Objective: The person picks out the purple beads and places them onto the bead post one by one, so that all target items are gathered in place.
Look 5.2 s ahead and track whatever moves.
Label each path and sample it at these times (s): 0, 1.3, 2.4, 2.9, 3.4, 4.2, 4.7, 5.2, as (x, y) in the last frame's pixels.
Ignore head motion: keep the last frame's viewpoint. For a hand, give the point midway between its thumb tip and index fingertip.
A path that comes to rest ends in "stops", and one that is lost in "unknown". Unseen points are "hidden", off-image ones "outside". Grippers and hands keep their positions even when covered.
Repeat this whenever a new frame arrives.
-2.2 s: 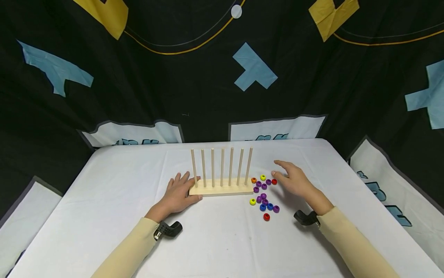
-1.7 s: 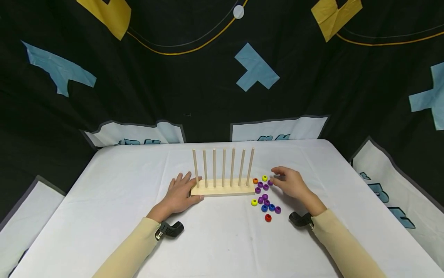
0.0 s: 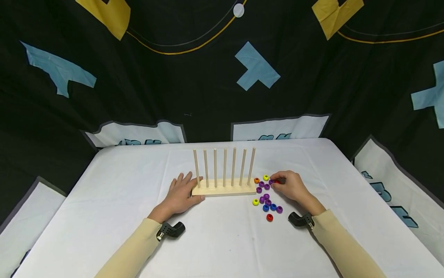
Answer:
purple bead: (271, 182) (271, 180) (271, 177) (271, 176) (268, 171) (264, 157) (263, 152) (261, 147)
right hand: (265, 182) (265, 180) (264, 178) (263, 176) (261, 171) (257, 158) (257, 154) (255, 147)

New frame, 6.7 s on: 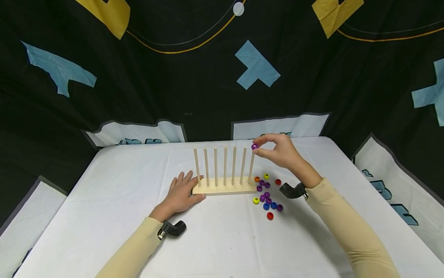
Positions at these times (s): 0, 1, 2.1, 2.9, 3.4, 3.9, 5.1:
purple bead: (255, 147) (249, 182) stops
right hand: (249, 147) (249, 149) (256, 158) (261, 176) (261, 179) (261, 182) (261, 185)

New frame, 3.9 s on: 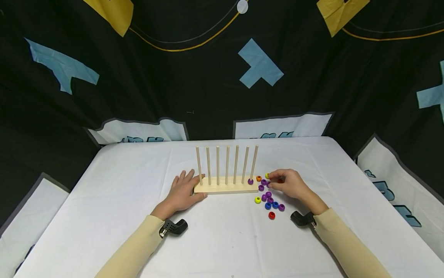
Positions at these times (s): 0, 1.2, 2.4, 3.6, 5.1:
purple bead: (268, 185) (269, 184) (272, 180) (269, 158) (258, 142)
right hand: (263, 181) (263, 184) (264, 180) (263, 159) (252, 141)

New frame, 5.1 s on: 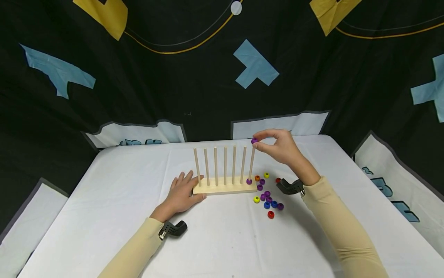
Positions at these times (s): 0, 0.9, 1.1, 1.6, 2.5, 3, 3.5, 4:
purple bead: (255, 141) (254, 144) (249, 178) stops
right hand: (249, 141) (249, 143) (249, 143) (249, 144) (253, 150) (254, 155) (256, 161) (258, 166)

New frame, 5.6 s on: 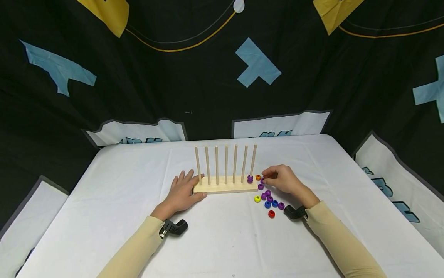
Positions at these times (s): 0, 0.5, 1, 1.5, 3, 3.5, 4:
purple bead: (263, 181) (263, 181) (263, 181) (263, 179) (263, 160) (263, 146) (257, 142)
right hand: (257, 178) (257, 180) (257, 181) (257, 178) (255, 160) (256, 146) (250, 142)

